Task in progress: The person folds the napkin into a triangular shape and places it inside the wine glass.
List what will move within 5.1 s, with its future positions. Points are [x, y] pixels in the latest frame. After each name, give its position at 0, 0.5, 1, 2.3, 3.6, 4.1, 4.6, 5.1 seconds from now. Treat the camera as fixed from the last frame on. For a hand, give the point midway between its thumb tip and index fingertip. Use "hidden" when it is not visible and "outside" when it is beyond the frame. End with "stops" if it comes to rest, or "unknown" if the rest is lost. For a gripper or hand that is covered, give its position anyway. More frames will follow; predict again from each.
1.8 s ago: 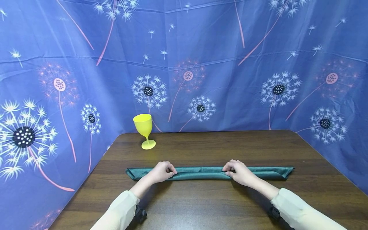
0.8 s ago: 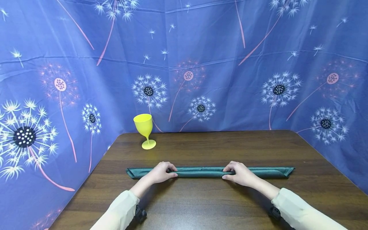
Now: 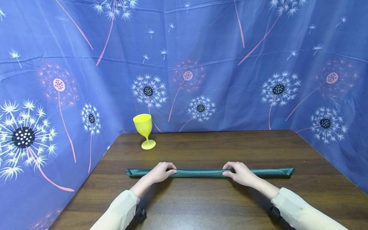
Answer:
right hand: [227, 174] [228, 174] [228, 174] [228, 174] [220, 173] [216, 173] [211, 174] [212, 174]

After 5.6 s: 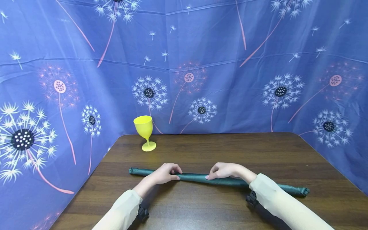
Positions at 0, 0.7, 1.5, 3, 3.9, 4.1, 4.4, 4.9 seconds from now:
dark green satin napkin: [204, 178] [205, 180] [205, 169] [203, 159] [203, 154] [204, 149] [204, 141] [201, 136]
left hand: [184, 178] [184, 177] [185, 169] [181, 154] [178, 147] [178, 145] [176, 144] [178, 141]
right hand: [214, 181] [215, 185] [213, 173] [209, 164] [211, 160] [211, 154] [211, 146] [208, 140]

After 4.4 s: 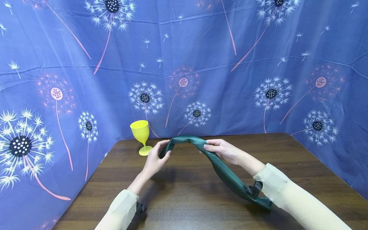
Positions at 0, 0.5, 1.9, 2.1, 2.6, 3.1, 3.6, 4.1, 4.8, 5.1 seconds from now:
dark green satin napkin: [199, 143] [196, 138] [204, 145] [204, 145] [201, 149] [199, 155] [193, 162] [198, 158] [200, 154] [201, 154]
left hand: [172, 147] [174, 144] [188, 147] [190, 146] [194, 147] [188, 143] [184, 142] [189, 145] [200, 153] [202, 156]
right hand: [206, 148] [202, 141] [200, 122] [200, 120] [199, 116] [198, 117] [194, 126] [197, 120] [199, 115] [199, 115]

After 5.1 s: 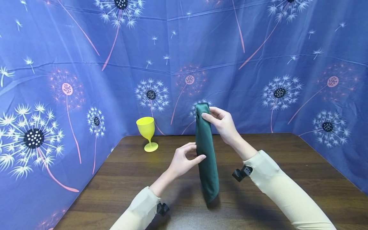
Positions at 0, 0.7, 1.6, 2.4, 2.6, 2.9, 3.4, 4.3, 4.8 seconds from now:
dark green satin napkin: [206, 151] [204, 149] [200, 147] [201, 146] [202, 147] [203, 149] [204, 154] [201, 149] [202, 151]
left hand: [207, 154] [204, 147] [203, 147] [204, 149] [205, 151] [206, 152] [207, 154] [204, 151] [202, 147]

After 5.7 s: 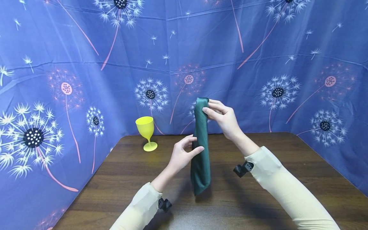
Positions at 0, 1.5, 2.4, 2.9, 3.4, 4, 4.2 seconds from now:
right hand: [207, 107] [210, 108] [211, 108] [208, 110] [209, 115] stops

